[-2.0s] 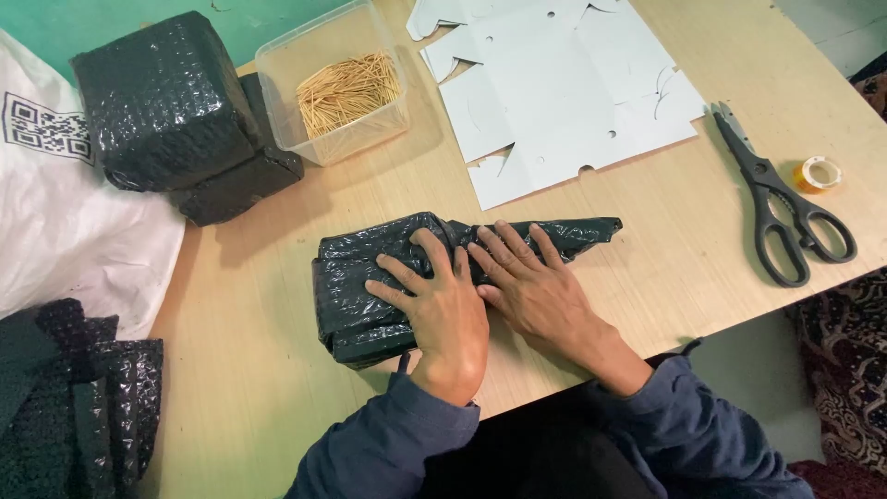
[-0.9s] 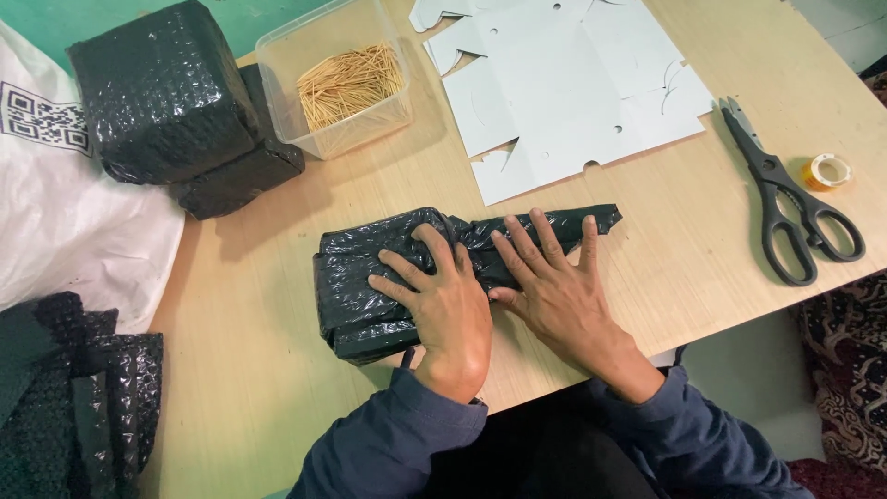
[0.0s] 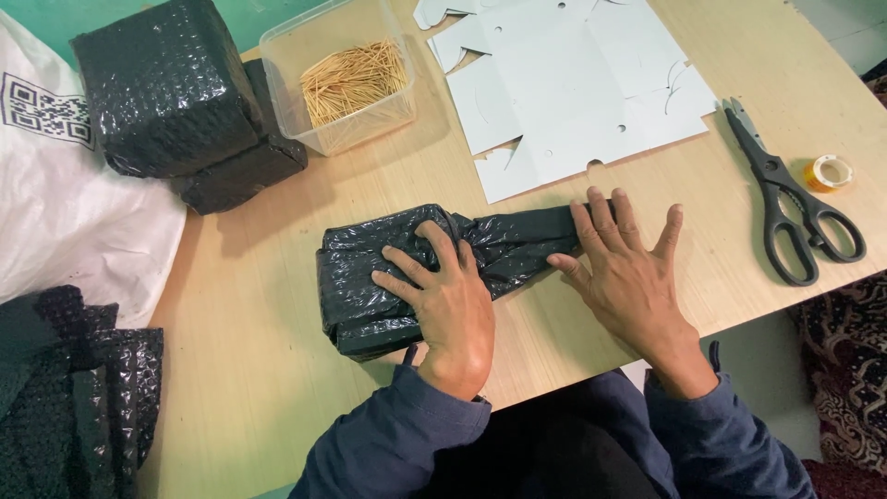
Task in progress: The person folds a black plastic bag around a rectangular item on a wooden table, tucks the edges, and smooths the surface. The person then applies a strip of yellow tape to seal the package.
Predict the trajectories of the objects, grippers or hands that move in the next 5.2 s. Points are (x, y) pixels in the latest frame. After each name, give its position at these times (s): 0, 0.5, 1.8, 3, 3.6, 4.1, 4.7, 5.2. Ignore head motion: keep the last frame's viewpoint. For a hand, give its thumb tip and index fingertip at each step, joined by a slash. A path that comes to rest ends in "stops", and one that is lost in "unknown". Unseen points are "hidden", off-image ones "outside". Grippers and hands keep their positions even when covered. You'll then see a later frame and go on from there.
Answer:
left hand: (459, 277)/(451, 253) (460, 277)/(449, 253) (450, 314)/(478, 268) (430, 274)/(390, 207) (295, 325)/(294, 293) (357, 352)/(326, 321) (354, 341)/(315, 316) (377, 350)/(333, 308)
right hand: (554, 256)/(573, 206) (501, 280)/(507, 226) (512, 357)/(513, 313) (432, 244)/(446, 200) (410, 275)/(432, 196) (426, 270)/(435, 201) (424, 268)/(429, 196) (423, 266)/(427, 199)

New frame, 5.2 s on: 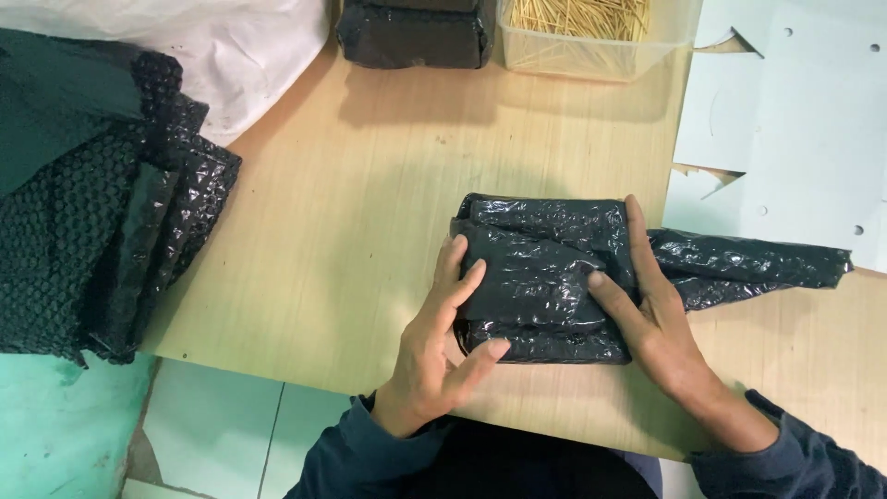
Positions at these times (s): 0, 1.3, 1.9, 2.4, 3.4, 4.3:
box wrapped in black bubble plastic: (571, 277) (542, 289) (544, 281) (547, 282) (534, 277) (547, 277)
left hand: (503, 338)/(479, 267) (404, 278)/(428, 255) (451, 252)/(455, 223) (454, 230)/(479, 239) (453, 345)/(444, 277) (440, 322)/(446, 303)
right hand: (595, 274)/(631, 198) (565, 289)/(622, 204) (562, 285)/(622, 203) (562, 283)/(615, 200) (555, 283)/(610, 203) (562, 285)/(616, 205)

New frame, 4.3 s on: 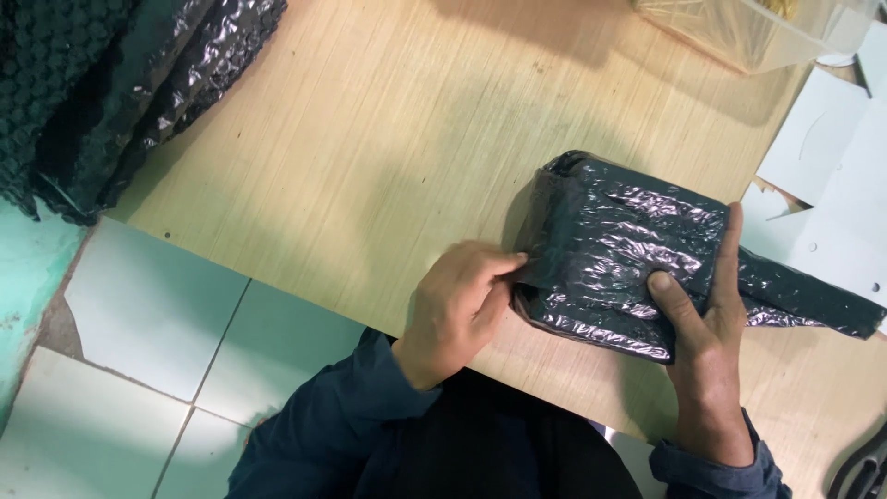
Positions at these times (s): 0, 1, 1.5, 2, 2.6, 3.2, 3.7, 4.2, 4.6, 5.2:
box wrapped in black bubble plastic: (644, 261) (670, 276) (688, 283) (662, 273) (650, 270) (666, 276) (656, 274) (665, 279) (654, 283) (643, 274)
left hand: (500, 275)/(519, 258) (577, 287)/(618, 187) (634, 285)/(626, 193) (618, 276)/(653, 211) (639, 296)/(668, 230) (654, 316)/(683, 236) (659, 334)/(695, 264) (691, 350)/(714, 282) stops
right hand: (659, 274)/(736, 206) (721, 278)/(756, 205) (702, 291)/(756, 203) (679, 304)/(741, 204) (674, 295)/(731, 198) (729, 274)/(745, 202) (706, 280)/(731, 210) (883, 306)/(779, 208) (759, 294)/(754, 273) (714, 277)/(712, 265)

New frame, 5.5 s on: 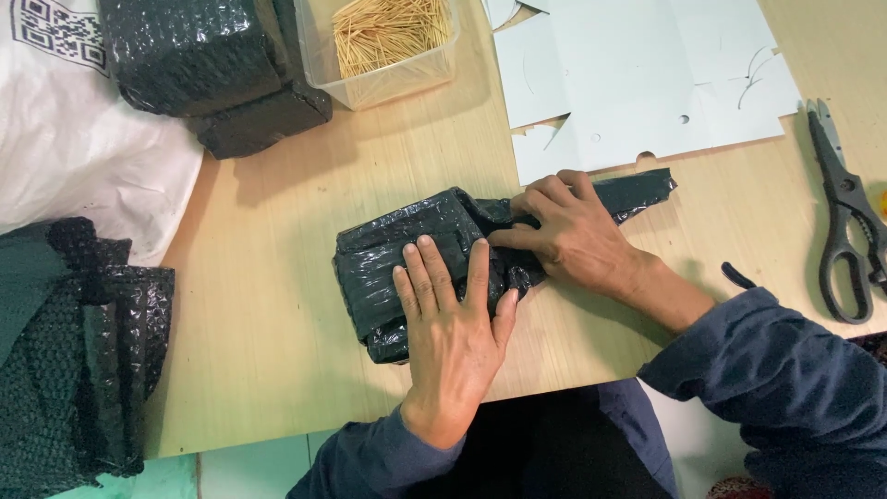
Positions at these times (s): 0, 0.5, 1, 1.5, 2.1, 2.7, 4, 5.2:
box wrapped in black bubble plastic: (443, 266) (444, 266) (443, 266) (444, 267) (445, 268) (447, 269) (444, 267) (477, 264)
left hand: (515, 291)/(479, 239) (514, 291)/(479, 239) (515, 292)/(481, 240) (515, 292)/(481, 240) (507, 274)/(478, 245) (502, 290)/(481, 267) (489, 280)/(473, 246) (523, 286)/(493, 268)
right hand: (535, 220)/(491, 235) (508, 251)/(491, 241) (528, 263)/(503, 255) (505, 246)/(506, 249) (509, 261)/(485, 220) (509, 243)/(501, 224) (576, 268)/(557, 262) (604, 230)/(574, 196)

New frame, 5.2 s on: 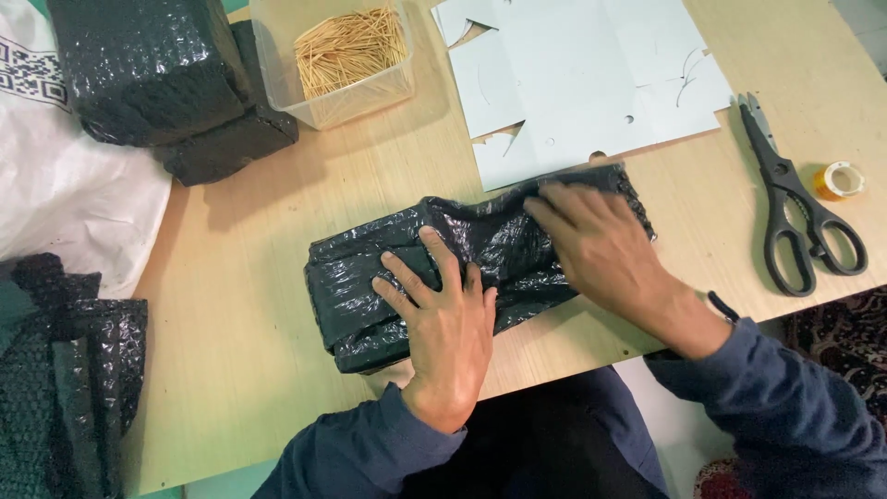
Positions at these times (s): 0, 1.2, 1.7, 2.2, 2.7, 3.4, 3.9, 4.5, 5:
left hand: (491, 288)/(462, 273) (480, 290)/(447, 266) (473, 289)/(451, 268) (467, 291)/(455, 269) (465, 293)/(460, 277) (478, 289)/(454, 257) (476, 294)/(447, 256) (546, 316)/(443, 251) (517, 300)/(451, 261)
right hand: (561, 229)/(531, 199) (461, 271)/(461, 221) (497, 242)/(502, 195) (564, 222)/(578, 183) (478, 270)/(458, 232) (506, 272)/(496, 220) (526, 344)/(518, 306) (535, 300)/(522, 291) (529, 272)/(520, 278)

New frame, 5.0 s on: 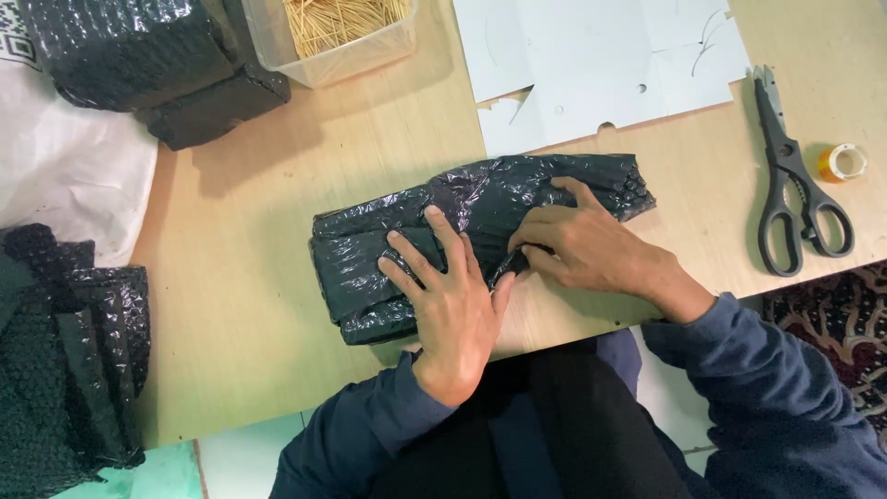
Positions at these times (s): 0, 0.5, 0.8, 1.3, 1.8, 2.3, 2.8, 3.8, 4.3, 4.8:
left hand: (513, 272)/(449, 233) (498, 267)/(444, 226) stops
right hand: (526, 246)/(517, 249) (545, 249)/(539, 213) (558, 241)/(556, 221) (546, 213)/(536, 198) (527, 235)/(524, 219) (532, 218)/(521, 195) (488, 262)/(478, 206) (486, 183)/(477, 149) (487, 178)/(478, 170) (459, 195)/(451, 164)

